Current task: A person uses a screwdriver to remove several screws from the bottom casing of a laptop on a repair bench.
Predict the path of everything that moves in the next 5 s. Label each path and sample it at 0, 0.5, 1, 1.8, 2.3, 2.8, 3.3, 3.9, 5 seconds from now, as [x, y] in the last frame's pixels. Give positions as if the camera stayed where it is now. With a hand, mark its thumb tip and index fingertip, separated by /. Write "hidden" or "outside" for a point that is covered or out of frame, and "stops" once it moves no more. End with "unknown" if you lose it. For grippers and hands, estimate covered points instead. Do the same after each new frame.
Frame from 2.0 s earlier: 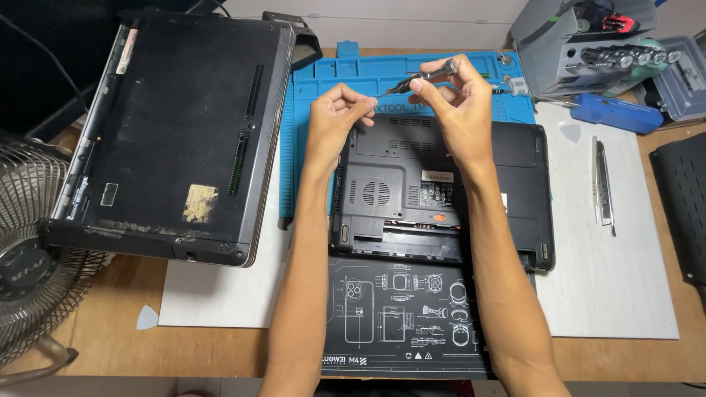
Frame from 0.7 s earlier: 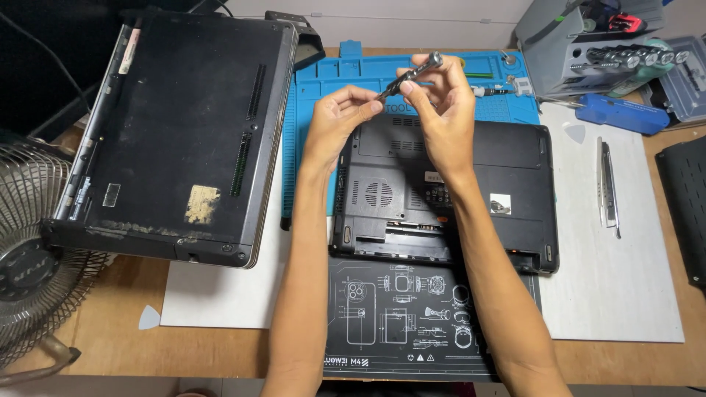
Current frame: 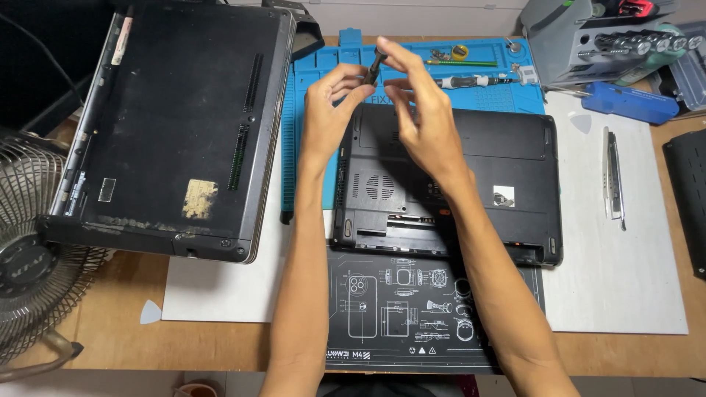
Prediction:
dark precision screwdriver with silver cap: [374, 69] [361, 75] [359, 78] [355, 77] stops
left hand: [374, 88]/[374, 78] [362, 93]/[363, 84] [360, 94]/[361, 86] [359, 94]/[356, 87] [366, 87]/[356, 57] [367, 87]/[362, 62] [374, 88]/[356, 75] [367, 85]/[350, 71] [368, 84]/[367, 78]
right hand: [390, 88]/[381, 45] [384, 105]/[361, 54] [380, 107]/[359, 56] [372, 107]/[354, 57] [381, 91]/[348, 52] [389, 89]/[347, 49] [377, 85]/[349, 53] [369, 85]/[344, 56] [374, 83]/[349, 53]

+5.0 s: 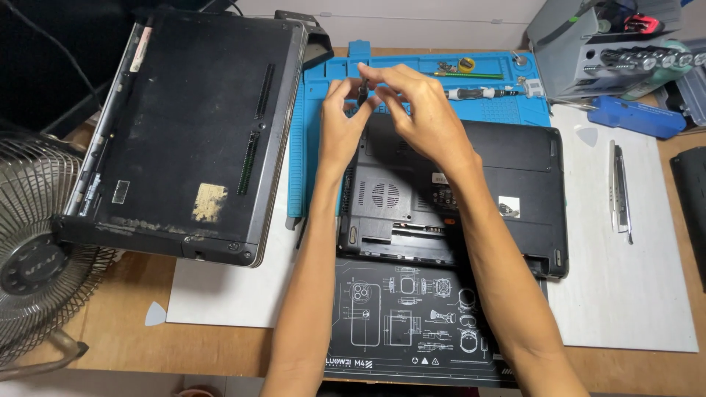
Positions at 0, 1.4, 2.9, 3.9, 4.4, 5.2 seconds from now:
right hand: [383, 93]/[360, 65] [383, 89]/[363, 62] [380, 91]/[359, 64] [381, 91]/[357, 65] [381, 90]/[361, 62] [375, 93]/[364, 45]

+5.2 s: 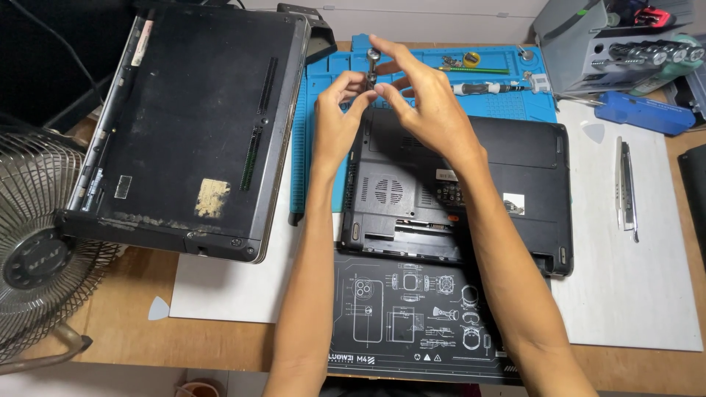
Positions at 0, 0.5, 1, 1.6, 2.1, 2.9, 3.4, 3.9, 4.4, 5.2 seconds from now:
dark precision screwdriver with silver cap: [372, 75] [401, 72] [429, 60] [429, 61] [427, 60] [422, 63] [419, 67] [411, 58] [413, 58] [446, 43]
left hand: [375, 89]/[372, 87] [396, 106]/[395, 87] [404, 151]/[404, 146] [408, 136]/[403, 139] [400, 109]/[392, 107] [402, 105]/[393, 102] [402, 104]/[391, 101] [396, 99]/[387, 97] [402, 104]/[388, 85] [414, 153]/[409, 152]
right hand: [380, 87]/[369, 38] [394, 65]/[398, 69] [427, 47]/[437, 58] [427, 49]/[437, 59] [426, 47]/[435, 57] [421, 51]/[428, 61] [417, 53]/[434, 67] [405, 66]/[424, 61] [405, 63]/[428, 61] [437, 47]/[450, 38]

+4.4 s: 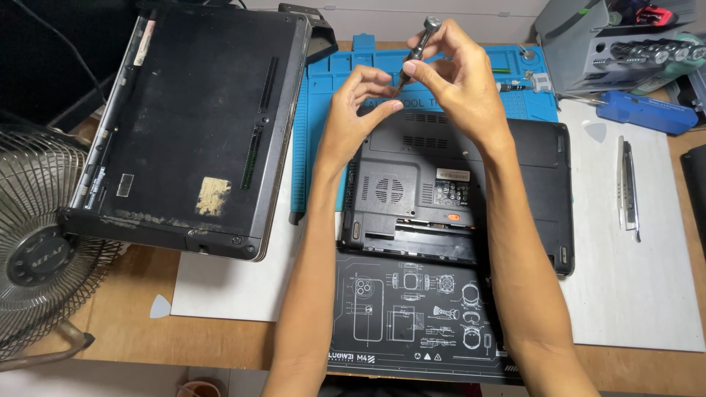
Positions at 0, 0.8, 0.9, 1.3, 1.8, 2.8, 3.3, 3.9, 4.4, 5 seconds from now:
dark precision screwdriver with silver cap: [414, 57] [447, 42] [445, 43] [442, 44] [428, 50] [517, 103] [587, 152] [618, 150] [596, 150] [594, 144]
left hand: [403, 103]/[389, 85] [415, 153]/[411, 151] [415, 150]/[410, 151] [404, 124]/[400, 127] [385, 107]/[384, 108] [373, 106]/[387, 108] [379, 106]/[393, 111] stops
right hand: [406, 62]/[429, 60] [437, 46]/[451, 37] [436, 46]/[453, 40] [435, 47]/[449, 38] [421, 52]/[443, 51] [510, 109]/[534, 73] [569, 157]/[623, 143] [605, 156]/[661, 137] [577, 149]/[633, 133] [580, 150]/[633, 126]

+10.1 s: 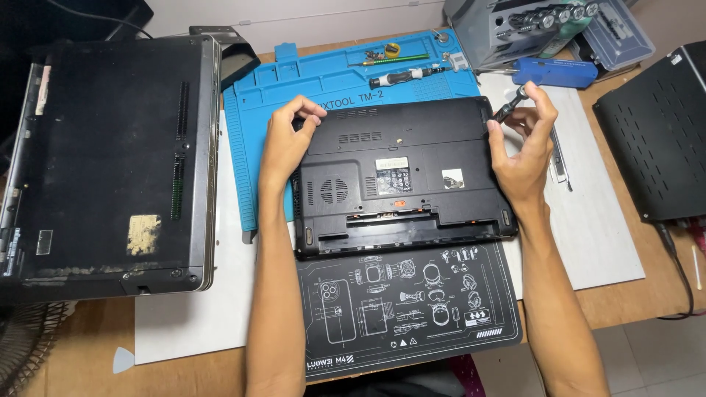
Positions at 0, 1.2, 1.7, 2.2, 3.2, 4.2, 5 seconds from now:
dark precision screwdriver with silver cap: [506, 110] [491, 120] [439, 150] [432, 159] [430, 158] [457, 144] [481, 137]
left hand: [317, 120]/[329, 114] [317, 120]/[329, 113] [318, 120]/[329, 113] [318, 121]/[328, 114] [269, 110]/[275, 99] [390, 135]/[398, 123] [444, 154]/[443, 146]
right hand: [494, 120]/[534, 82] [480, 128]/[517, 98] [429, 163]/[458, 131] [420, 167]/[447, 142] [424, 167]/[444, 141] [444, 150]/[492, 126] [468, 141]/[521, 131]

